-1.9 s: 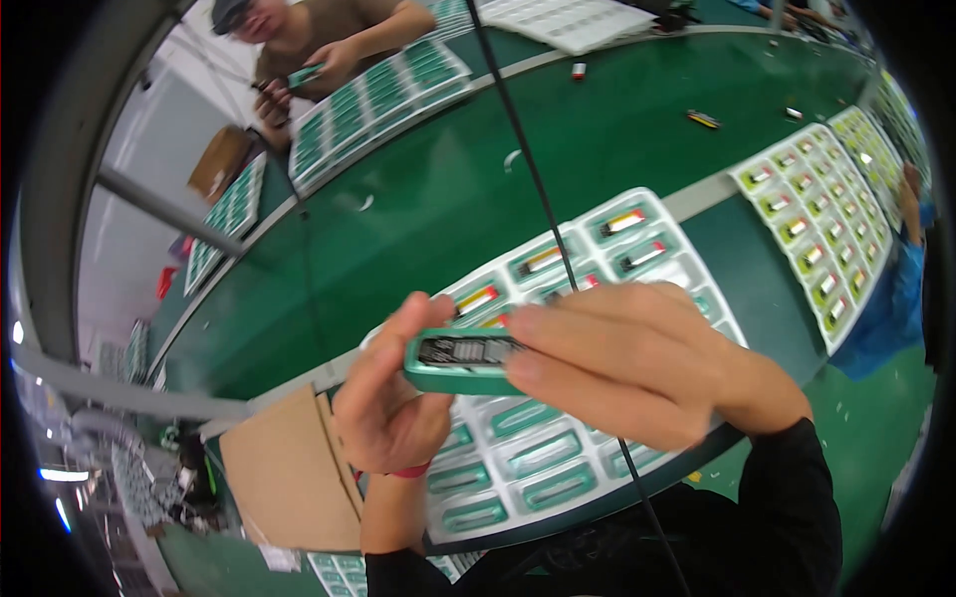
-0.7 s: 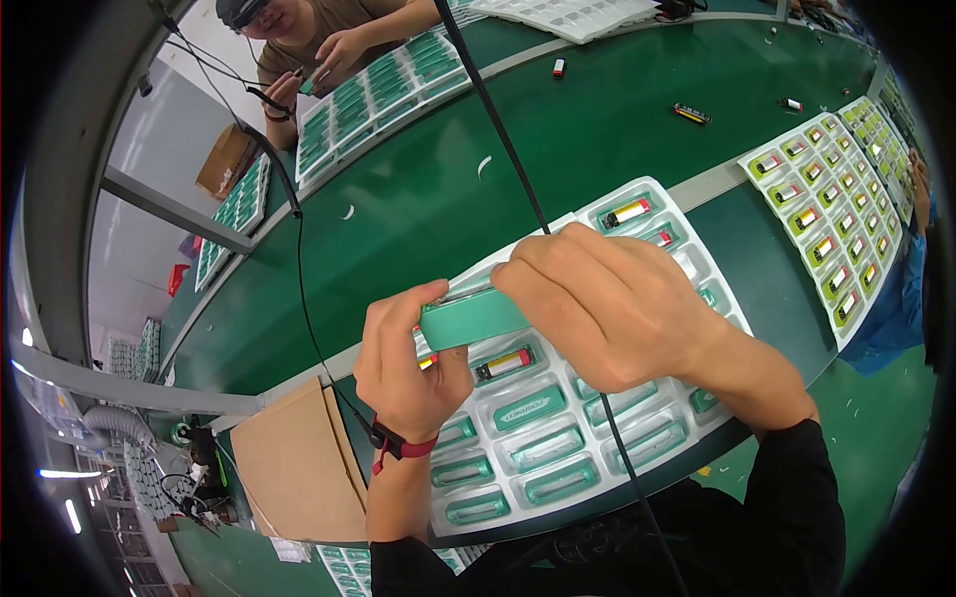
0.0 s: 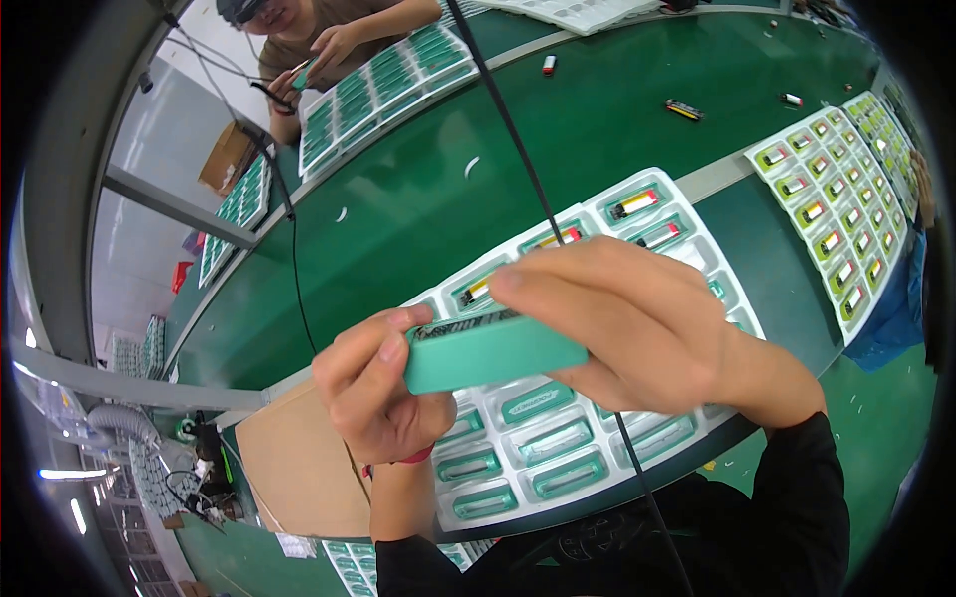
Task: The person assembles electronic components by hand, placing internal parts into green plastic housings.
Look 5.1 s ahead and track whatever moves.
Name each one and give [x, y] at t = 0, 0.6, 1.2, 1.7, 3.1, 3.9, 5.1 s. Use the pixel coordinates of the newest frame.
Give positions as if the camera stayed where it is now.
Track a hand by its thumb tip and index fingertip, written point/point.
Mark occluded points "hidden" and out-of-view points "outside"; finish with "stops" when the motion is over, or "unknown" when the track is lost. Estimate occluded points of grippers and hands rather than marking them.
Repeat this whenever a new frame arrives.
green housing with battery module: [493, 351] [500, 275] [489, 297] [547, 235] hidden hidden [673, 268]
silver battery module with red end: [683, 109] [683, 109] [683, 109] [683, 109] [624, 274] [551, 318] [516, 334]
left hand: [455, 356]/[392, 343] [472, 295]/[445, 261] [458, 315]/[443, 282] [525, 245]/[520, 239] [438, 350]/[442, 330] [497, 335]/[491, 324] [472, 345]/[453, 331]
right hand: [547, 322]/[517, 280] [528, 277]/[516, 228] [518, 308]/[513, 259] [712, 108]/[707, 108] [608, 317]/[575, 256] [559, 342]/[526, 311] [533, 352]/[497, 325]

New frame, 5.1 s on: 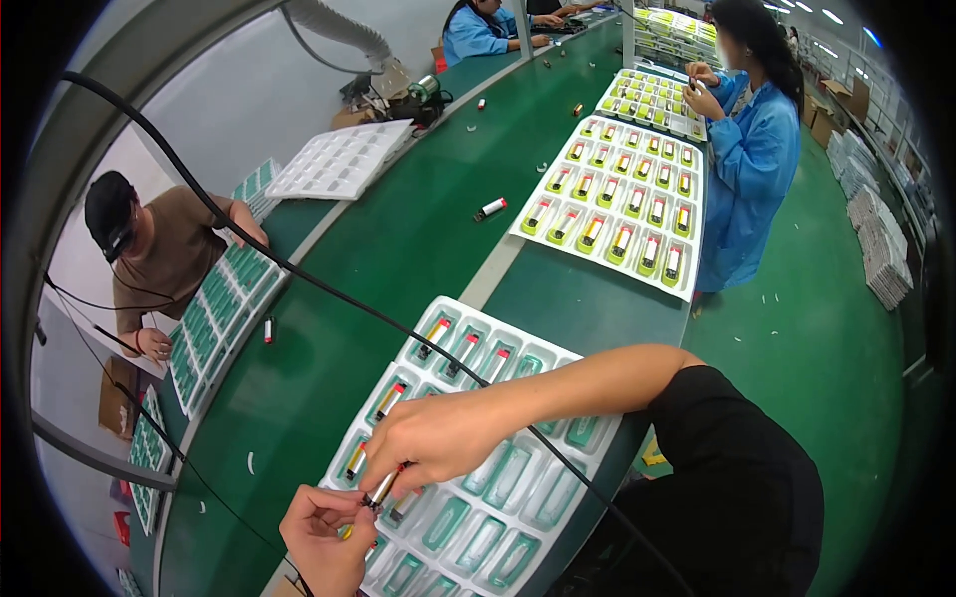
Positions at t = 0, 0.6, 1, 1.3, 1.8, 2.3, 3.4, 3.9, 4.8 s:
silver battery module with red end: [382, 488] [377, 471] [369, 478] [361, 449] [364, 457] [362, 445] [383, 465] [372, 459] [370, 454]
green plastic housing: [403, 575] [403, 575] [403, 575] [403, 575] [403, 575] [403, 575] [341, 488] [358, 463] [355, 454]
left hand: [363, 508]/[344, 504] [358, 504]/[344, 489] [351, 502]/[330, 491] [337, 487]/[312, 478] [335, 512]/[303, 487] [415, 586]/[394, 567] [351, 527]/[307, 504] [363, 492]/[332, 461] [367, 484]/[338, 450]
right hand: [403, 494]/[370, 488] [396, 485]/[366, 477] [389, 488]/[359, 473] [392, 453]/[360, 429] [409, 408]/[373, 379] [376, 433]/[361, 420] [403, 458]/[366, 432] [386, 455]/[357, 427] [378, 445]/[364, 423]

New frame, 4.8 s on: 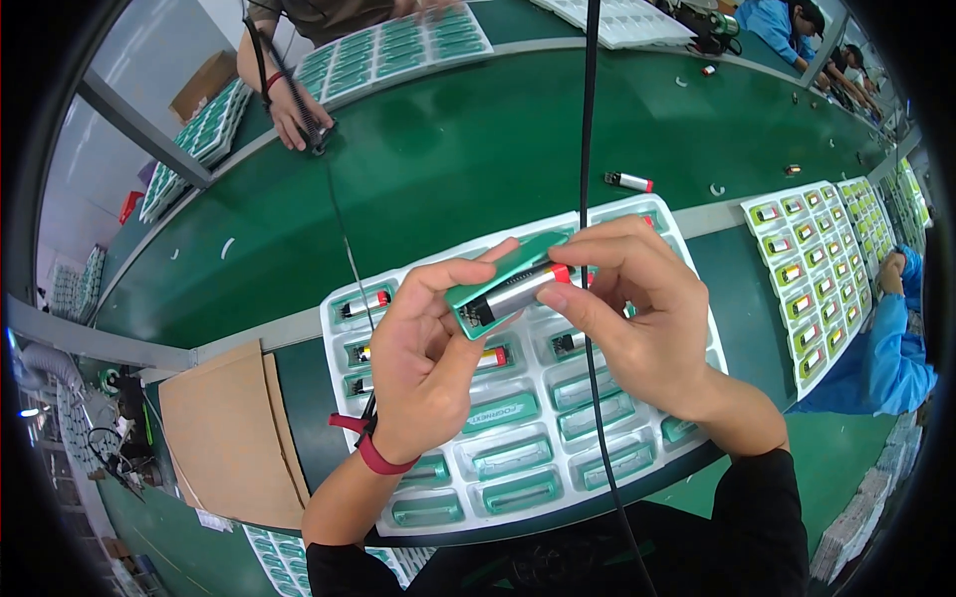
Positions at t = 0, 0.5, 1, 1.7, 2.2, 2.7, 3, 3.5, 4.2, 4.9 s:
silver battery module with red end: [517, 294] [510, 292] [476, 286] [450, 271] [451, 275] [476, 292] [564, 248] [530, 288] [522, 277] [487, 285]
green plastic housing: [508, 284] [498, 285] [459, 277] [439, 264] [432, 263] [457, 259] [481, 257] [518, 277] [514, 271] [474, 273]
left hand: [482, 327]/[491, 263] [483, 328]/[471, 276] [459, 318]/[426, 259] [430, 295]/[407, 246] [428, 291]/[403, 249] [464, 310]/[434, 244] [485, 315]/[445, 237] [519, 333]/[489, 249] [512, 324]/[481, 244] [473, 325]/[416, 260]
right hand: [551, 296]/[558, 259] [538, 292]/[569, 252] [512, 297]/[529, 252] [511, 282]/[520, 257] [496, 290]/[518, 264] [521, 327]/[545, 304] [601, 266]/[610, 199] [569, 298]/[581, 237] [559, 284]/[567, 240] [531, 296]/[543, 266]

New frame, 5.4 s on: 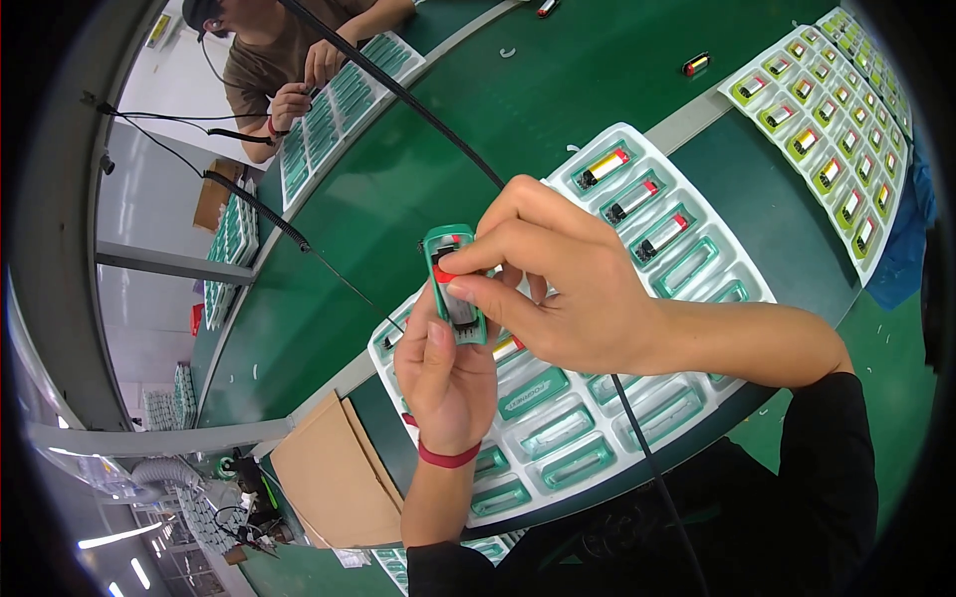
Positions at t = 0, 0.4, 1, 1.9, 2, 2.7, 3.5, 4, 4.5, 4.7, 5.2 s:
silver battery module with red end: [457, 291] [438, 303] [432, 312] hidden hidden hidden [393, 349] [431, 398] [447, 417] [446, 430] [458, 429]
green plastic housing: [454, 284] [433, 292] [429, 301] [451, 314] [457, 314] [443, 354] [394, 359] [438, 369] [446, 418] [446, 431] [458, 429]
silver battery module with red end: [521, 175] [521, 175] [521, 175] [521, 175] [521, 175] [521, 175] [521, 175] [521, 175] [521, 175] [521, 175] [344, 332]
left hand: [429, 324]/[446, 262] [427, 352]/[411, 277] [425, 352]/[411, 282] [443, 344]/[419, 297] [443, 342]/[423, 297] [425, 353]/[411, 312] [453, 359]/[393, 342] [460, 372]/[417, 331] [440, 427]/[440, 411] [441, 436]/[444, 419] [335, 332]/[338, 314]
right hand: [470, 289]/[455, 267] [454, 300]/[443, 264] [467, 311]/[446, 290] [480, 327]/[459, 280] [480, 324]/[463, 278] [504, 331]/[483, 314] [511, 333]/[470, 336] [518, 362]/[480, 327] [535, 314]/[477, 264] [542, 289]/[485, 239] [581, 315]/[541, 272]

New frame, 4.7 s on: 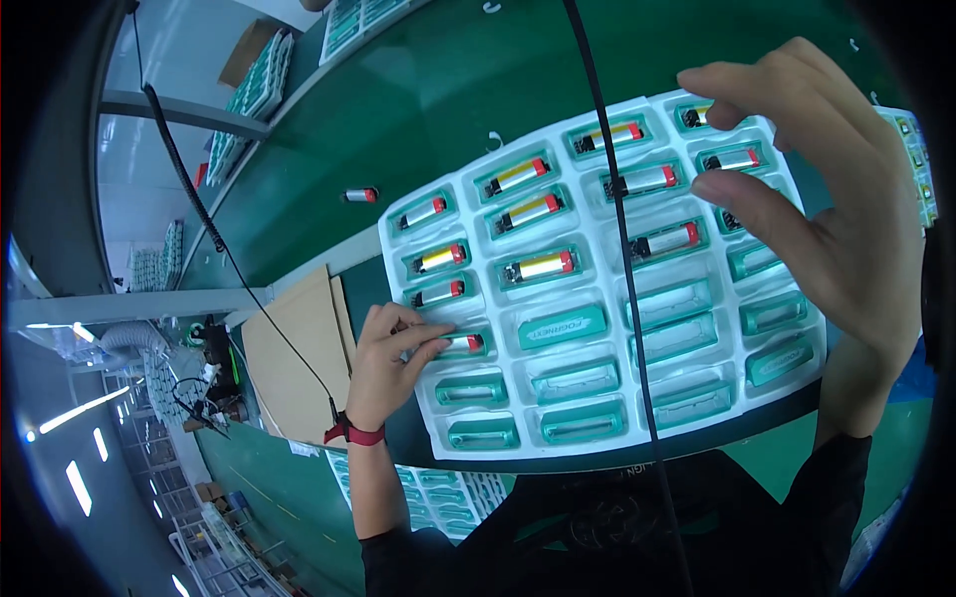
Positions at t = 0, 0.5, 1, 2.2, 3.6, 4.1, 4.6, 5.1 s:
silver battery module with red end: [358, 194] [349, 202] [503, 169] hidden [638, 69] [637, 75] [601, 176] [560, 207]
green plastic housing: [562, 325] [562, 325] [562, 325] [562, 325] [562, 325] [516, 246] [466, 178] [529, 215]
left hand: [438, 345]/[447, 326] [347, 198]/[355, 178] [487, 227]/[439, 199] [511, 275]/[514, 263] [554, 305]/[556, 264] [500, 292]/[509, 235] [496, 228]/[454, 131] [575, 250]/[527, 182]
right hand: [663, 210]/[634, 111] [688, 261]/[676, 188] [581, 275]/[572, 167] [553, 270]/[572, 300] [729, 78]/[664, 39] [733, 65]/[662, 25] [654, 172]/[629, 117] [608, 218]/[598, 157]

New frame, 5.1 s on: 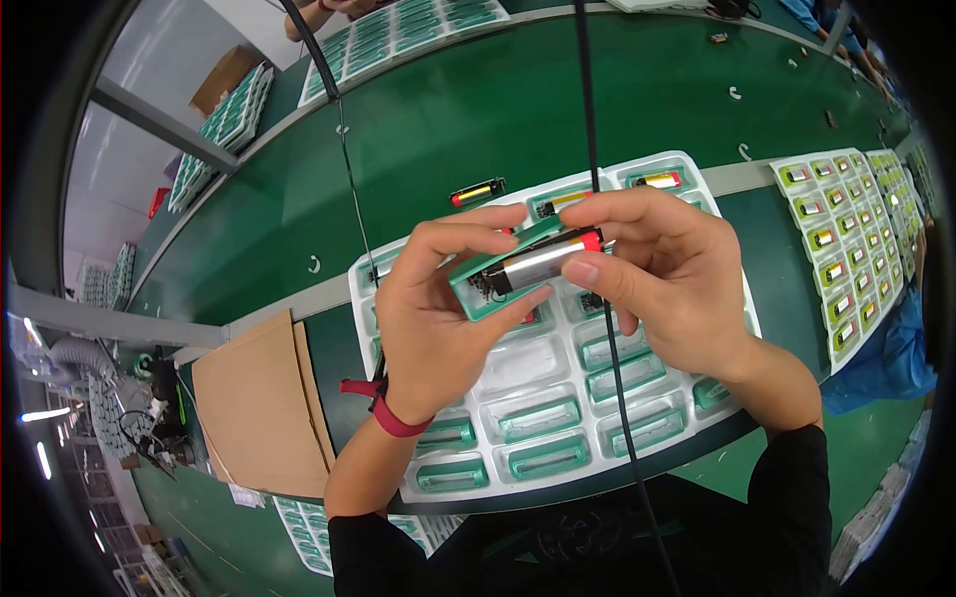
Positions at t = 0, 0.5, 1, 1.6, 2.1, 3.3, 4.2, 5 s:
silver battery module with red end: [538, 263] [530, 265] [525, 264] [537, 252] hidden [515, 344] hidden [506, 379]
green plastic housing: [511, 269] [518, 263] [517, 261] [545, 252] [514, 268] [524, 349] [545, 328] [512, 379]
left hand: [542, 299]/[509, 242] [551, 292]/[504, 244] [526, 293]/[503, 260] [484, 271]/[464, 218] [458, 275]/[475, 242] [507, 353]/[427, 318] [484, 326]/[463, 264] [488, 381]/[490, 369]
right hand: [576, 271]/[567, 223] [559, 270]/[574, 224] [550, 270]/[579, 253] [542, 277]/[561, 214] [532, 281]/[527, 241] [601, 343]/[598, 354] [576, 304]/[559, 260] [744, 143]/[749, 113]

